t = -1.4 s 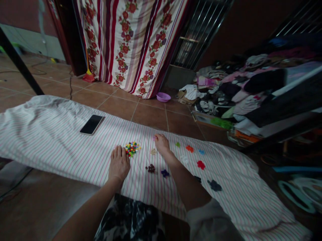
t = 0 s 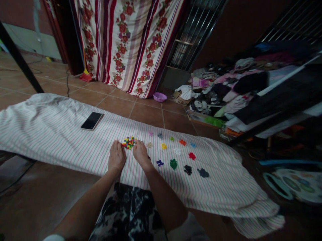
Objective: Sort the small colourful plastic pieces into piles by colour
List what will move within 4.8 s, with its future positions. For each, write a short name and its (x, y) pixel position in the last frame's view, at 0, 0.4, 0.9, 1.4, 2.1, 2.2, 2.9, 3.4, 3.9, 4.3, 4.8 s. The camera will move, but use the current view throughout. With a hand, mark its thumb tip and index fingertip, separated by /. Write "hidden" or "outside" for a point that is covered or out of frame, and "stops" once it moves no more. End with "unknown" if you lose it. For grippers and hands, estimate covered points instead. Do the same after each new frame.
small white plastic piece: hidden hidden hidden (134, 143) (141, 143) (149, 143) (180, 148) (179, 149) hidden hidden hidden
left hand: (122, 149)/(121, 143) (123, 149)/(124, 144) (126, 149)/(125, 142) (130, 151)/(131, 142) (128, 151)/(128, 143) (128, 150)/(128, 143) (128, 151)/(128, 143) (128, 151)/(128, 143) (127, 150)/(128, 142) (121, 149)/(123, 143) (122, 149)/(123, 144)
right hand: (136, 145)/(134, 143) (135, 146)/(134, 143) (136, 147)/(133, 145) (135, 147)/(133, 146) (144, 146)/(141, 144) (151, 146)/(148, 144) (184, 152)/(179, 149) (183, 151)/(178, 148) (178, 145)/(173, 142) (142, 148)/(138, 148) (131, 151)/(129, 151)

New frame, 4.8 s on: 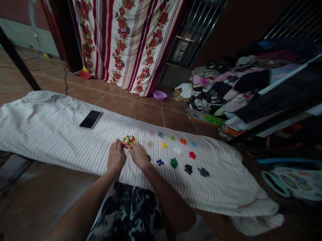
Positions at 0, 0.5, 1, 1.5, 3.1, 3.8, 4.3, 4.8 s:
small light green plastic piece: hidden (132, 147) (143, 148) (152, 148) (176, 137) stops
right hand: (131, 150)/(128, 150) (134, 149)/(130, 149) (144, 151)/(141, 149) (153, 151)/(150, 148) (177, 138)/(173, 136) (175, 139)/(172, 135) unknown

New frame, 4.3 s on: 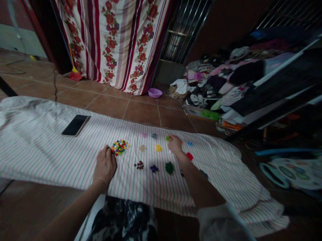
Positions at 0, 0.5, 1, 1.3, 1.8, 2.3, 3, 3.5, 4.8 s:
left hand: (113, 156)/(114, 149) (113, 156)/(114, 150) (112, 156)/(113, 150) (112, 155)/(112, 150) (111, 156)/(113, 149) (105, 159)/(107, 154) (111, 165)/(109, 154) (116, 160)/(118, 150) (102, 157)/(105, 150)

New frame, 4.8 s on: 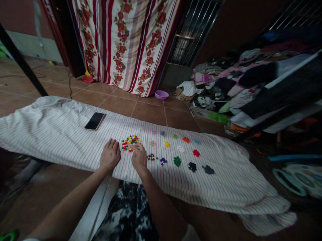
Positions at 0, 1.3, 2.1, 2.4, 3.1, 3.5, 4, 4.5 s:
small dark grey plastic piece: hidden hidden hidden hidden hidden (125, 139) (142, 149) (192, 163)
right hand: (135, 152)/(129, 146) (137, 143)/(133, 138) (133, 145)/(125, 138) (135, 145)/(128, 142) (125, 140)/(126, 141) (126, 140)/(126, 139) (144, 150)/(143, 150) (194, 164)/(193, 164)

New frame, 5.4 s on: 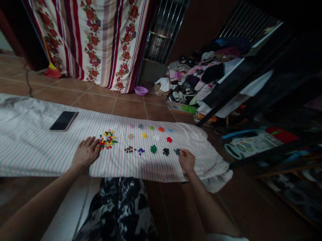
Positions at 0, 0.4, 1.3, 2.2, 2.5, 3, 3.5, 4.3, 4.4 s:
right hand: (181, 151)/(179, 151) (184, 151)/(182, 148) (125, 160)/(127, 151) (125, 151)/(124, 144) (125, 153)/(120, 149) (124, 152)/(120, 151) (127, 155)/(124, 148) (131, 156)/(129, 148) (132, 156)/(130, 148)

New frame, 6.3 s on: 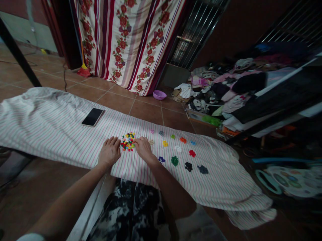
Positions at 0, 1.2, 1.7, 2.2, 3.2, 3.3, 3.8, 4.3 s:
small orange plastic piece: (134, 141) (147, 139) (178, 138) (187, 141) (185, 141) (185, 141) hidden hidden
right hand: (135, 143)/(132, 142) (148, 142)/(145, 140) (179, 140)/(176, 138) (187, 142)/(186, 140) (187, 142)/(183, 139) (186, 141)/(183, 139) (159, 141)/(153, 139) (133, 149)/(128, 146)

